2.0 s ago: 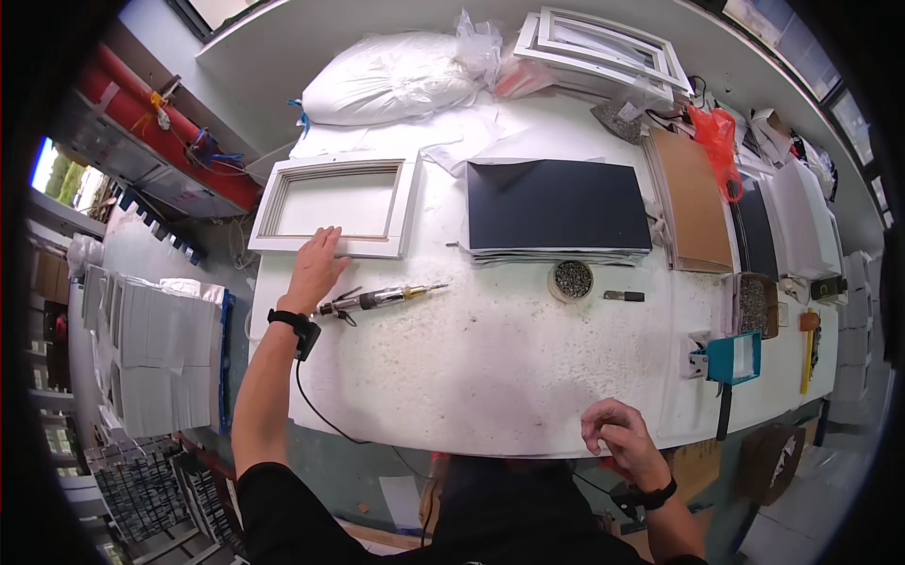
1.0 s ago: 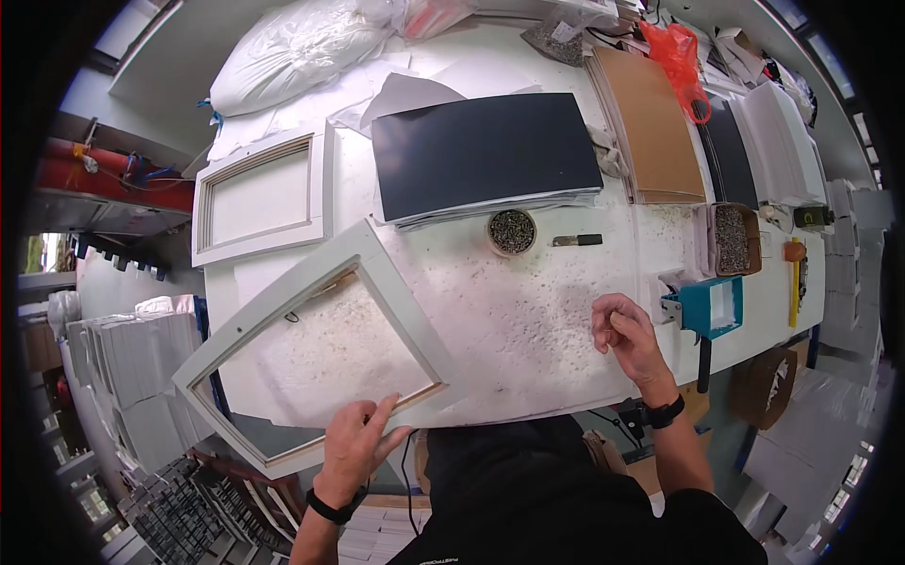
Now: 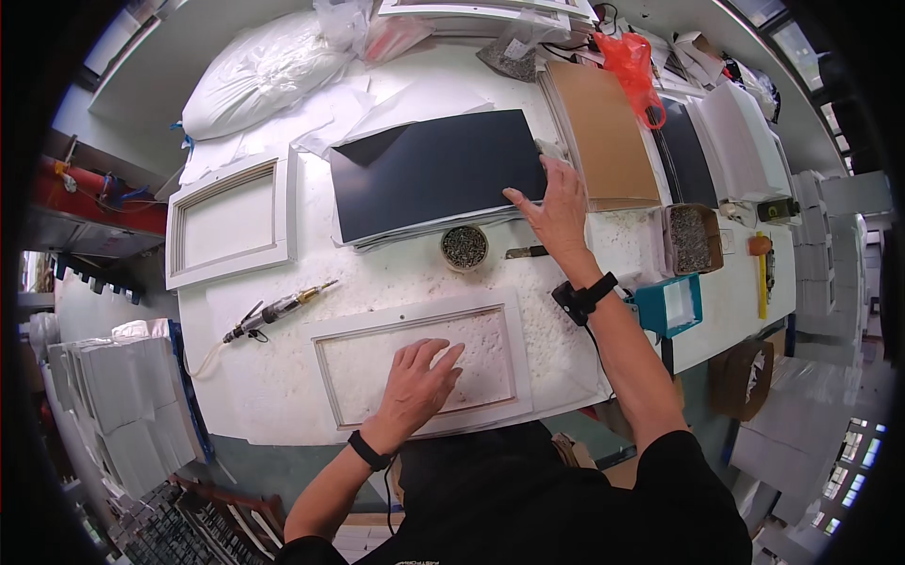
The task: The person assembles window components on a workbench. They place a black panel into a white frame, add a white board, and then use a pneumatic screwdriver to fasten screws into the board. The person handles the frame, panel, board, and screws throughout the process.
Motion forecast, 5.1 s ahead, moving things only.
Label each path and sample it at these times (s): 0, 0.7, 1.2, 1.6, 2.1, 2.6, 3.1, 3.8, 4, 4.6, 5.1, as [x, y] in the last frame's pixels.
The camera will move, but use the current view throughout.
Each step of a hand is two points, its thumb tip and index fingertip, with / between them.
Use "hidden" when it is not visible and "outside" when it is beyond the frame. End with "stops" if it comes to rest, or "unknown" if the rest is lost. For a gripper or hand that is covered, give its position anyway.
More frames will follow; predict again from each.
black panel: [436, 171] [438, 169] [444, 167] [447, 162] [445, 148] [434, 123] outside [432, 354] [429, 370] [425, 365] [424, 353]
left hand: [453, 374]/[462, 347] [392, 246]/[365, 215] [400, 252]/[384, 223] [391, 253]/[382, 223] [390, 252]/[387, 221] [385, 256]/[382, 221] [363, 312]/[344, 278] [319, 380]/[308, 363] [320, 381]/[310, 363] [321, 380]/[310, 363] [321, 369]/[310, 353]
right hand: [512, 191]/[544, 160] [548, 172]/[551, 172] [560, 177]/[559, 176] [557, 172]/[560, 186] [565, 135]/[574, 147] [527, 71]/[526, 80] [619, 7]/[618, 10] [527, 348]/[522, 340] [510, 362]/[505, 356] [501, 359]/[498, 355] [496, 339]/[533, 361]

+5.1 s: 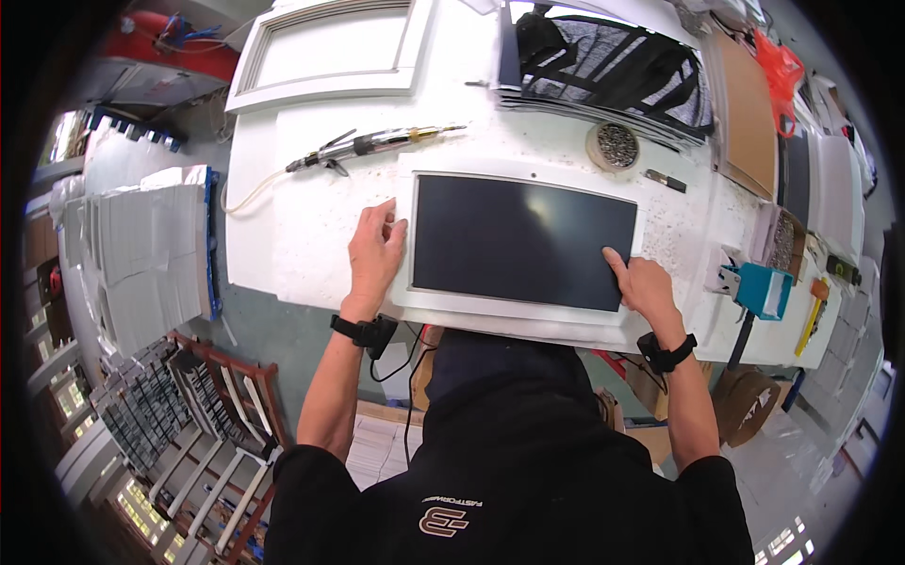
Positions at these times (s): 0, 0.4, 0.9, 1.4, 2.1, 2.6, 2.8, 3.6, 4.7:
white rectangular frame: [520, 243] [527, 238] [527, 238] [527, 238] [527, 238] [519, 235] [514, 234] [500, 236] [516, 231]
teal glue roller with black handle: [759, 291] [759, 291] [759, 291] [753, 279] [755, 282] [671, 249] [666, 244] [600, 219] [527, 129]
left hand: [401, 227]/[393, 205] [456, 229]/[450, 187] [575, 264]/[592, 209] [693, 294]/[708, 242] [691, 313]/[684, 287] [429, 272]/[424, 257] [403, 261]/[386, 240] [408, 253]/[391, 233] [410, 250]/[391, 233]
right hand: [606, 251]/[627, 289] [592, 261]/[628, 282] [631, 290]/[643, 300] [729, 314]/[738, 319] [745, 316]/[747, 315] [696, 278]/[699, 271] [693, 271]/[697, 263] [635, 248]/[644, 237] [549, 179]/[555, 169]

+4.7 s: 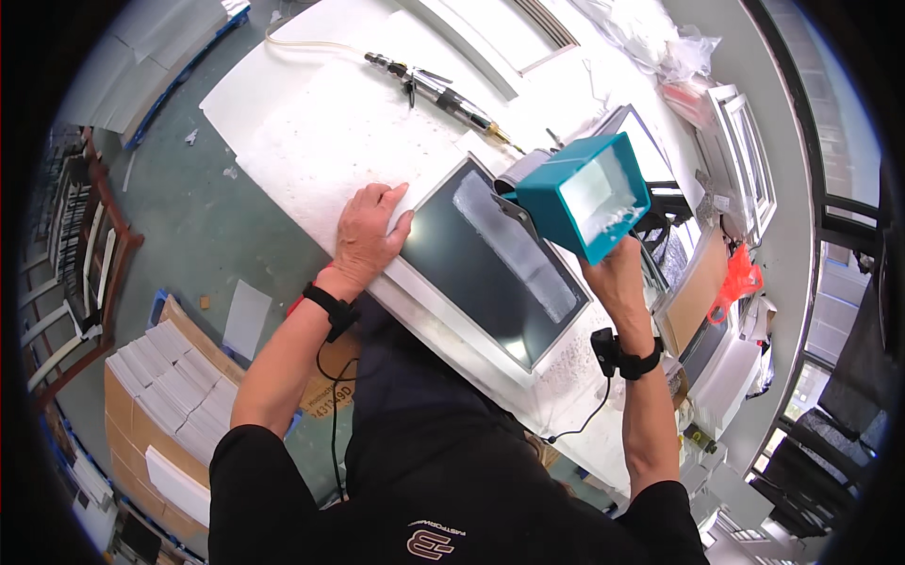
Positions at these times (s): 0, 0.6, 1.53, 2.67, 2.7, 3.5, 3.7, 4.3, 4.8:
white rectangular frame: [492, 263] [490, 261] [482, 261] [493, 263] [492, 261] [489, 268] [490, 266] [508, 272] [508, 272]
teal glue roller with black handle: [583, 198] [574, 373] [465, 261] [587, 350] [597, 358] [660, 419] [655, 416] [638, 410] [645, 408]
left hand: [404, 213]/[403, 185] [403, 207]/[400, 182] [379, 189]/[388, 157] [392, 195]/[404, 169] [390, 196]/[401, 170] [373, 184]/[381, 162] [371, 183]/[378, 161] [387, 193]/[395, 156] [674, 327]/[660, 303]
right hand: [573, 242]/[580, 239] [583, 403]/[588, 402] [480, 304]/[498, 296] [584, 378]/[589, 378] [592, 383]/[595, 380] [631, 427]/[632, 429] [626, 425]/[626, 427] [607, 414]/[612, 418] [616, 452]/[620, 448]

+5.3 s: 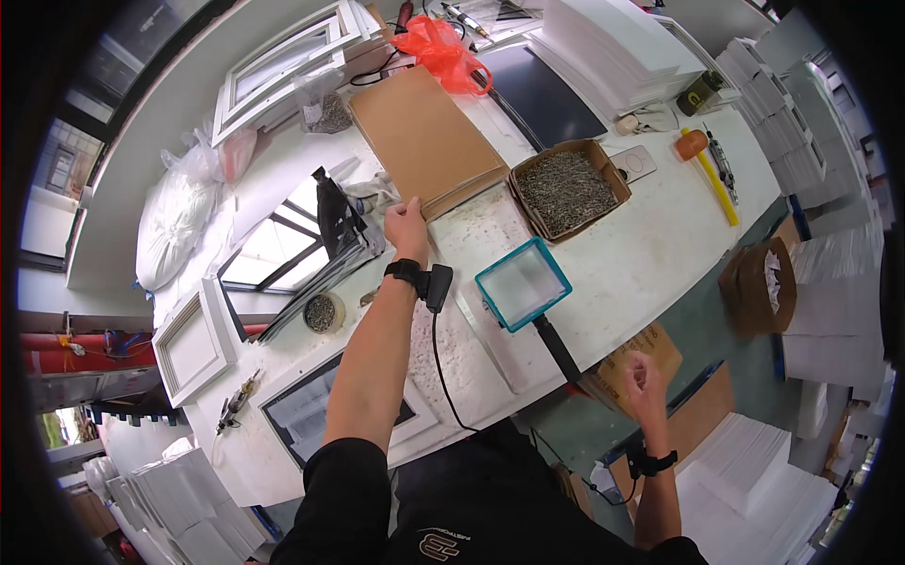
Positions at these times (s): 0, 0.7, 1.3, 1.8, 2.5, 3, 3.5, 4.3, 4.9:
white board with brown back: [426, 134] [416, 115] [423, 164] [597, 299] [386, 496] [399, 492] [381, 470] [369, 324] [370, 337]
left hand: [415, 196]/[411, 205] [378, 164]/[387, 169] [400, 296]/[408, 300] [453, 436]/[459, 405] [316, 516]/[325, 486] [329, 502]/[335, 484] [310, 492]/[317, 475] [370, 479]/[369, 468] [364, 478]/[360, 474]
right hand: [626, 370]/[629, 357] [623, 366]/[621, 355] [463, 312]/[478, 265] [570, 401]/[589, 372] [492, 477]/[467, 489] [498, 489]/[487, 465] [483, 462]/[473, 441] [440, 388]/[441, 346] [413, 372]/[409, 331]

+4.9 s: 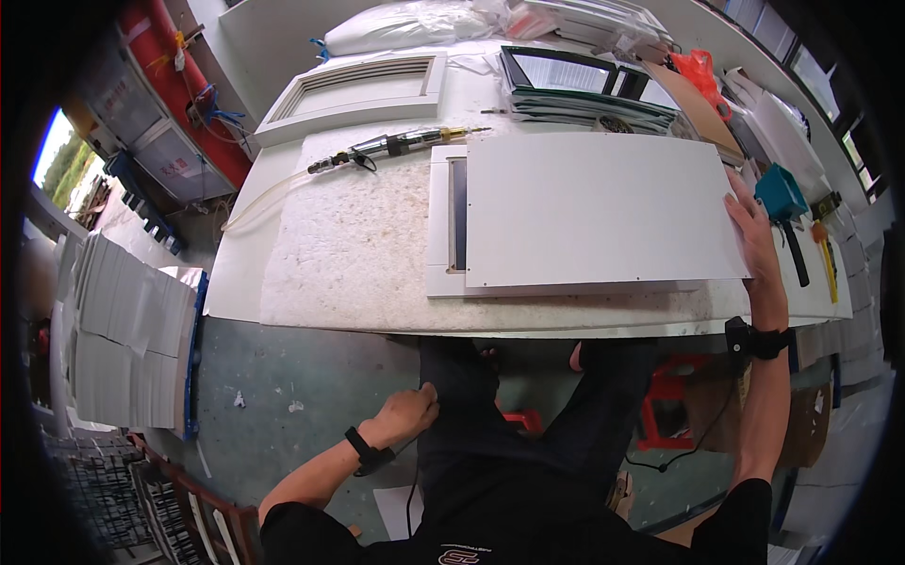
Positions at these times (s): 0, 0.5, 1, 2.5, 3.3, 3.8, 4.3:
white rectangular frame: [570, 222] [570, 222] [570, 222] [561, 225] [557, 233] [557, 236] [562, 244]
white board with brown back: [605, 209] [590, 215] [593, 208] [573, 209] [569, 214] [568, 218] [573, 224]
left hand: [435, 403]/[427, 397] [384, 370]/[385, 374] [354, 389]/[348, 389] [436, 302]/[448, 269] [448, 264]/[457, 203] [438, 265]/[453, 201] [439, 278]/[451, 203]
right hand: [727, 198]/[723, 173] [707, 188]/[699, 167] [703, 181]/[696, 163] [682, 185]/[680, 167] [682, 194]/[679, 175] [682, 192]/[679, 173] [659, 202]/[667, 185]

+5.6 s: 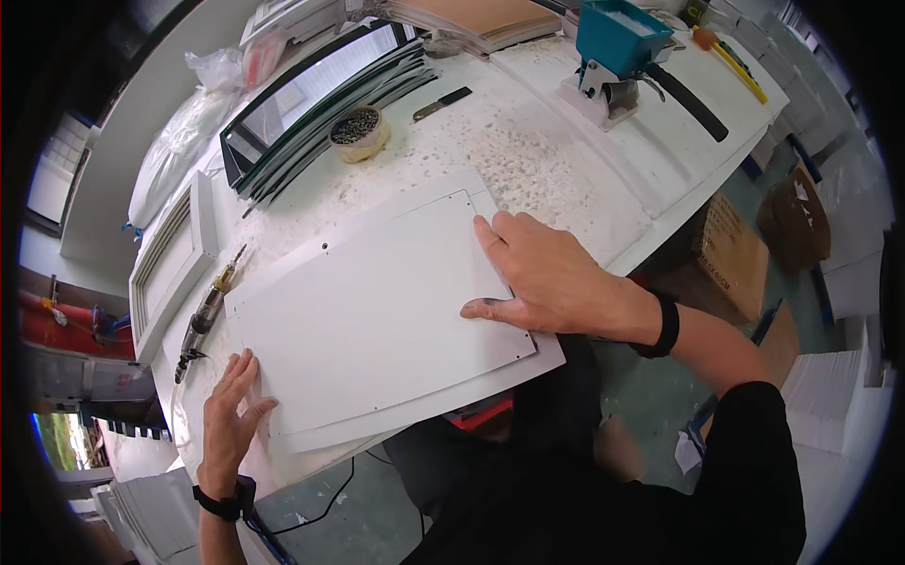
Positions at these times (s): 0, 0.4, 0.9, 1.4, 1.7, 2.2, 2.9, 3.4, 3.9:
white rectangular frame: [379, 314] [388, 339] [387, 385] [390, 389] [390, 388] [383, 425] [359, 439] stops
white board with brown back: [379, 311] [388, 338] [387, 384] [390, 388] [389, 387] [383, 425] [358, 437] stops
left hand: [271, 410]/[253, 358] [263, 399]/[249, 352] [257, 380]/[246, 346] [252, 379]/[245, 346] [250, 376]/[244, 343] [371, 504]/[361, 509] [425, 525]/[414, 490] [423, 525]/[404, 488] [421, 521]/[399, 491]
right hand: [475, 309]/[487, 224] [539, 354]/[541, 350] [506, 429]/[488, 418] [506, 398]/[488, 384] [504, 401]/[488, 386] [482, 457]/[467, 438] [463, 479]/[450, 451] [463, 472]/[453, 441] [465, 471]/[452, 440]

